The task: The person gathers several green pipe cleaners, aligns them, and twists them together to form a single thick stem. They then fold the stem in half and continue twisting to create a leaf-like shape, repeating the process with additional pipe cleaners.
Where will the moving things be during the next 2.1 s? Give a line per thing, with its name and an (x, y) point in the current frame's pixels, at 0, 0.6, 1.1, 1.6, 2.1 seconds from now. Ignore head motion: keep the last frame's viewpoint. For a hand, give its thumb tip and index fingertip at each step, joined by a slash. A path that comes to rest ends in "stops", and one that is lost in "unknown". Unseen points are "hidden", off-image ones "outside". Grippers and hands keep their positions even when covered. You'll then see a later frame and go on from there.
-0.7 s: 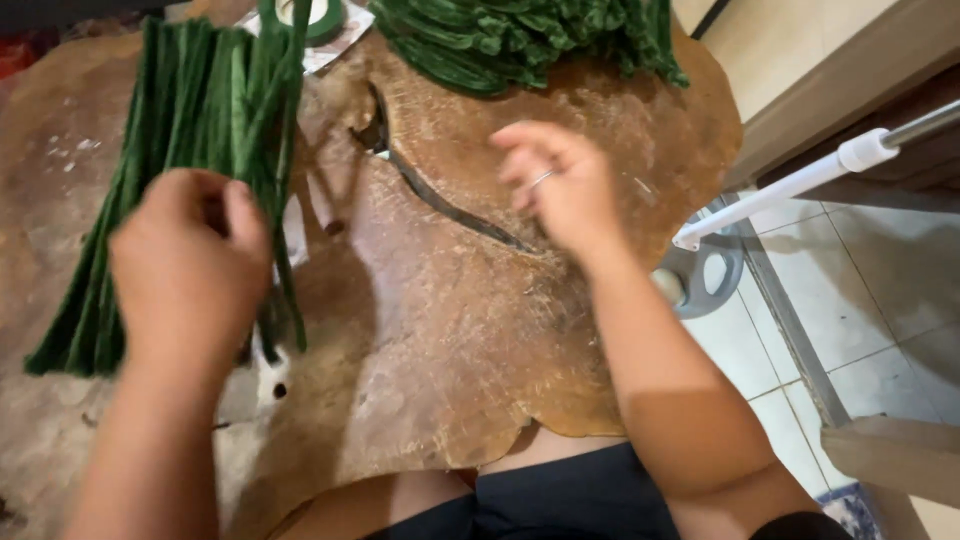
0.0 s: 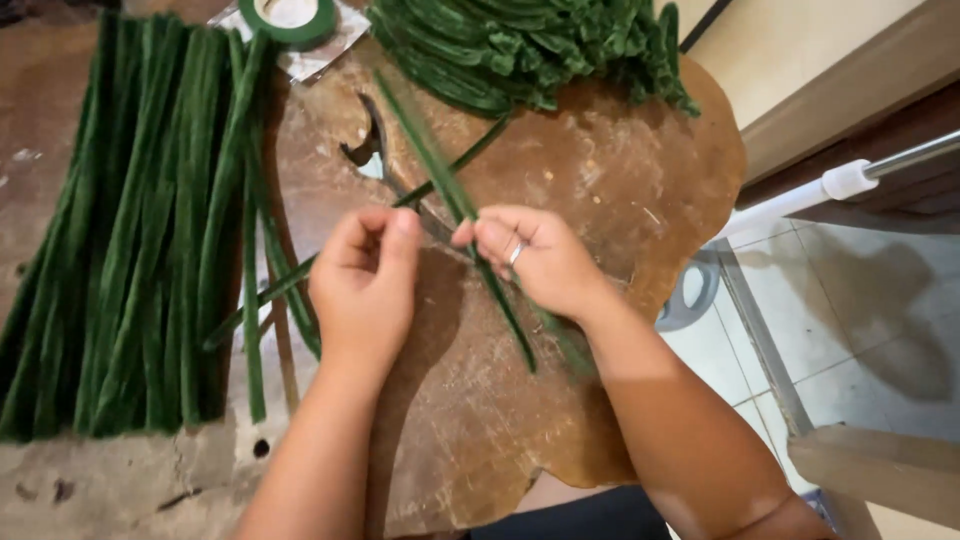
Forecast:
green pipe cleaner: (477, 225) (554, 225) (532, 227) (536, 235) (510, 299)
green pipe cleaner: (459, 225) (456, 202) stops
left hand: (402, 218)/(408, 222) (485, 275)/(498, 265) (471, 272)/(489, 280) (482, 282)/(496, 280) (498, 271)/(517, 254)
right hand: (479, 222)/(466, 240) (547, 198)/(551, 189) (567, 212)/(559, 175) (565, 214)/(558, 183) (500, 264)/(494, 244)

